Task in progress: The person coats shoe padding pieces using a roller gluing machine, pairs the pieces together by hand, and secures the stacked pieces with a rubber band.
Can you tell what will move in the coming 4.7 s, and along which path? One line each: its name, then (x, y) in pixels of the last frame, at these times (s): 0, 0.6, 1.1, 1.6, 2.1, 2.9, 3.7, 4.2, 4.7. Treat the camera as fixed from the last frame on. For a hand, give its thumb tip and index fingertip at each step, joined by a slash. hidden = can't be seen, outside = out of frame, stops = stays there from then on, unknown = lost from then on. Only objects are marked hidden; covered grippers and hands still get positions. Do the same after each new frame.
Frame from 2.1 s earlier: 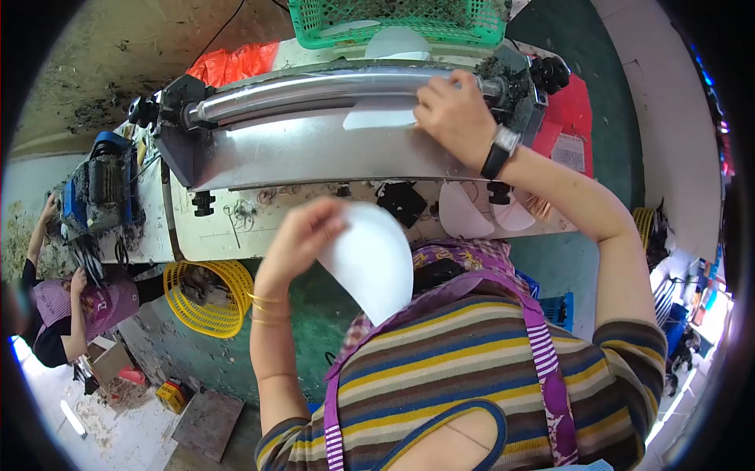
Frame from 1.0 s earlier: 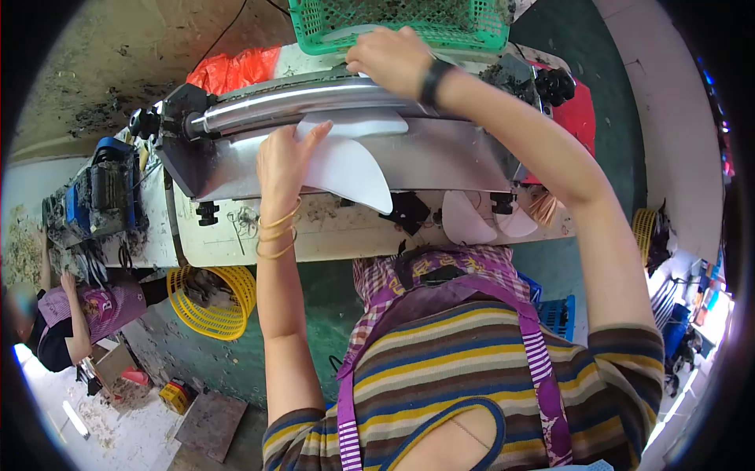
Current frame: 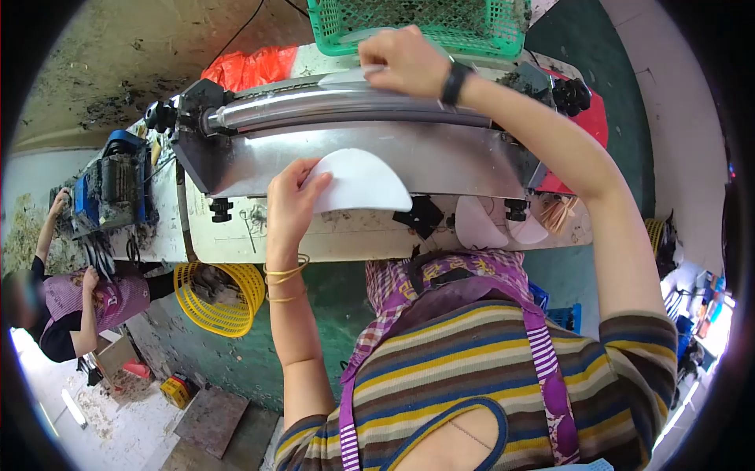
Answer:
bunch of white half-moon pads: (357, 183) (360, 169) (351, 180) (346, 204) hidden hidden (474, 249) (452, 210) (415, 228)
left hand: (327, 173)/(320, 168) (332, 146)/(314, 165) (323, 143)/(305, 170) (298, 196)/(303, 209) (347, 172)/(340, 192) (483, 241)/(483, 229) (434, 255)/(432, 232) (409, 198)/(397, 199) (409, 158)/(390, 167)
right hand: (375, 83)/(376, 74) (369, 76)/(377, 73) (411, 124)/(417, 114) (404, 169)/(411, 170) (343, 68)/(347, 63) (477, 252)/(470, 243) (485, 222)/(481, 208) (484, 158)/(489, 160) (439, 72)/(447, 68)

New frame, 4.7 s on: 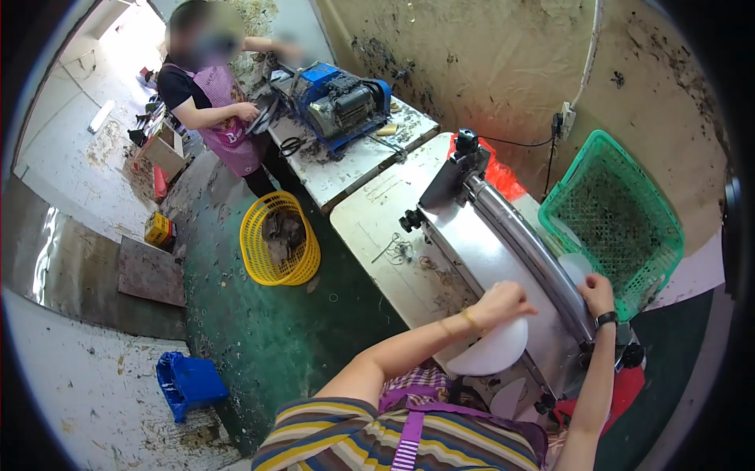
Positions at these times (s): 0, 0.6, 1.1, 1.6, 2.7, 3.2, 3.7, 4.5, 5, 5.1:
bunch of white half-moon pads: (493, 350) (501, 350) (479, 393) (524, 333) (518, 320) (511, 330) (500, 328) (515, 330) (499, 329) (501, 323)
white half-moon pad: hidden hidden hidden hidden hidden (554, 313) (536, 317) hidden hidden hidden
left hand: (533, 310)/(517, 306) (495, 293)/(486, 314) (464, 375)/(465, 370) (532, 296)/(513, 293) (536, 276)/(507, 274) (513, 302)/(506, 293) (525, 292)/(503, 292) (536, 287)/(511, 281) (516, 292)/(494, 288) (525, 286)/(500, 282)
right hand: (581, 285)/(586, 287) (540, 357)/(539, 335) (488, 401)/(506, 370) (586, 296)/(592, 287) (565, 274)/(567, 275) (554, 335)/(558, 337) (562, 279)/(566, 272) (571, 275)/(577, 276) (560, 321)/(565, 319) (568, 295)/(573, 292)

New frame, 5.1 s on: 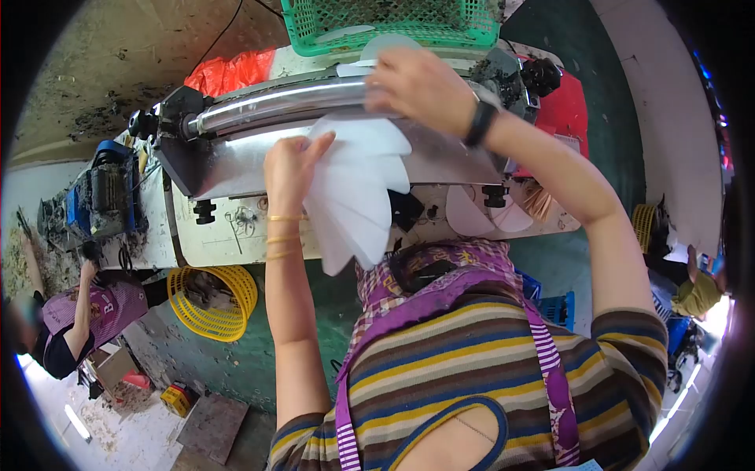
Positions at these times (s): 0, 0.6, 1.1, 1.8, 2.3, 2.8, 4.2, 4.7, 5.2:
bunch of white half-moon pads: (353, 194) (347, 205) (355, 204) (412, 266) (391, 195) (387, 171) (384, 232) (419, 284) (400, 206)
left hand: (330, 140)/(307, 164) (315, 153)/(302, 178) (319, 147)/(306, 180) (368, 238)/(364, 237) (348, 181)/(338, 169) (350, 140)/(333, 147) (327, 204)/(341, 219) (396, 270)/(389, 247) (361, 200)/(351, 183)
right hand: (380, 97)/(383, 87) (404, 155)/(408, 149) (342, 74)/(347, 65) (418, 232)/(394, 223) (399, 171)/(389, 135) (370, 70)/(372, 63) (419, 178)/(408, 154) (425, 291)/(395, 250) (410, 201)/(402, 163)

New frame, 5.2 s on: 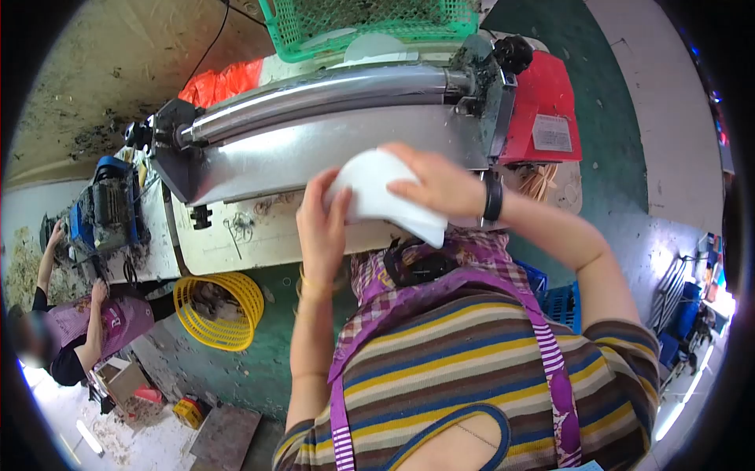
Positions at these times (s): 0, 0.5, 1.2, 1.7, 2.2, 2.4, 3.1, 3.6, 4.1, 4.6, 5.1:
bunch of white half-moon pads: (383, 194) (363, 168) (335, 176) (337, 186) (341, 194) (340, 207) (334, 230) (352, 210) (360, 218) (326, 183) (346, 244)
white half-moon pad: hidden hidden hidden hidden hidden hidden (360, 176) (360, 152) hidden hidden hidden
left hand: (344, 191)/(335, 175) (326, 134)/(320, 140) (301, 131)/(288, 150) (293, 166)/(290, 164) (297, 178)/(296, 175) (294, 193)/(295, 191) (281, 205)/(279, 197) (318, 147)/(306, 170) (298, 185)/(311, 199) (260, 193)/(281, 196) (318, 191)/(308, 167)
right hand: (392, 188)/(382, 152) (362, 65)/(365, 63) (326, 75)/(330, 71) (325, 78)/(332, 67) (325, 52)/(329, 36) (313, 71)/(329, 51) (374, 149)/(378, 159) (373, 138)/(391, 131) (359, 108)/(363, 104) (370, 184)/(366, 170) (396, 132)/(402, 122)

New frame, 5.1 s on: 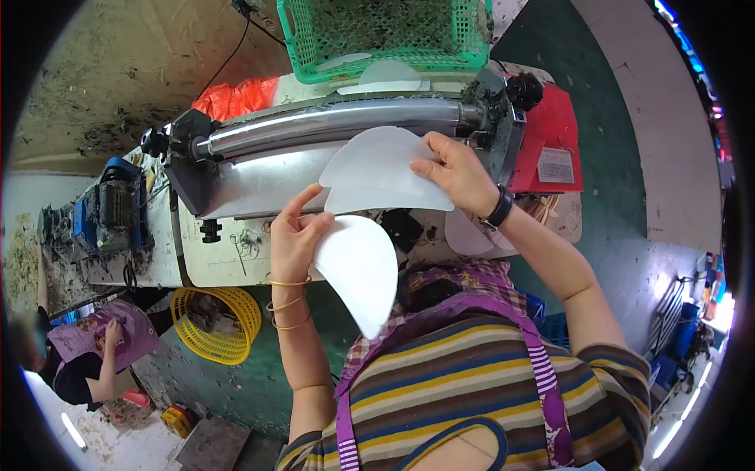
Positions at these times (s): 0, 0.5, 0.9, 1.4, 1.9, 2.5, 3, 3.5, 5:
bunch of white half-moon pads: (360, 268) (365, 230) (314, 308) (314, 320) (362, 218) (371, 256) (377, 215) (361, 207) (343, 216)
white half-moon pad: hidden (358, 87) (371, 115) (382, 193) hidden hidden hidden hidden hidden
left hand: (335, 216)/(326, 192) (332, 170)/(337, 188) (292, 231)/(304, 235) (296, 252)/(306, 253) (331, 161)/(336, 175) (329, 229)/(330, 220) (334, 177)/(322, 197) (326, 197)/(322, 188) (316, 167)/(301, 185)
right hand: (414, 163)/(419, 154) (377, 96)/(386, 95) (398, 187)/(402, 184) (399, 241)/(383, 193) (388, 95)/(397, 93) (400, 168)/(403, 166) (386, 144)/(396, 137) (382, 119)/(386, 113) (348, 102)/(352, 102)

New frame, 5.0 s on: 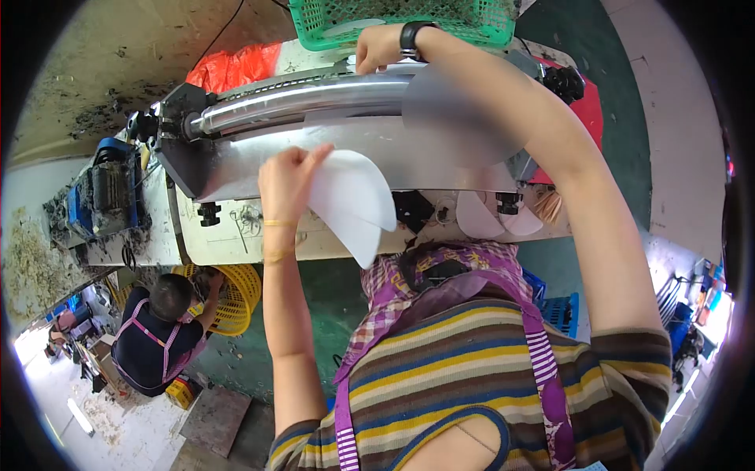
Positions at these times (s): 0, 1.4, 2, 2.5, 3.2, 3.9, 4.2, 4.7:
bunch of white half-moon pads: (354, 203) (356, 270) (345, 298) (351, 285) (377, 175) (361, 179) (357, 188) (366, 199)
white half-moon pad: hidden (384, 216) (374, 222) (414, 173) (387, 122) hidden hidden hidden
left hand: (325, 148)/(307, 166) (326, 245)/(328, 242) (313, 282)/(316, 280) (313, 258)/(315, 253) (346, 119)/(322, 142) (325, 143)/(306, 164) (326, 155)/(312, 177) (329, 169)/(321, 193)
right hand: (361, 74)/(366, 74) (405, 241)/(412, 197) (398, 230)/(395, 221) (446, 175)/(435, 164) (387, 73)/(388, 70) (395, 101)/(399, 91) (347, 75)/(350, 64) (385, 118)/(393, 101)

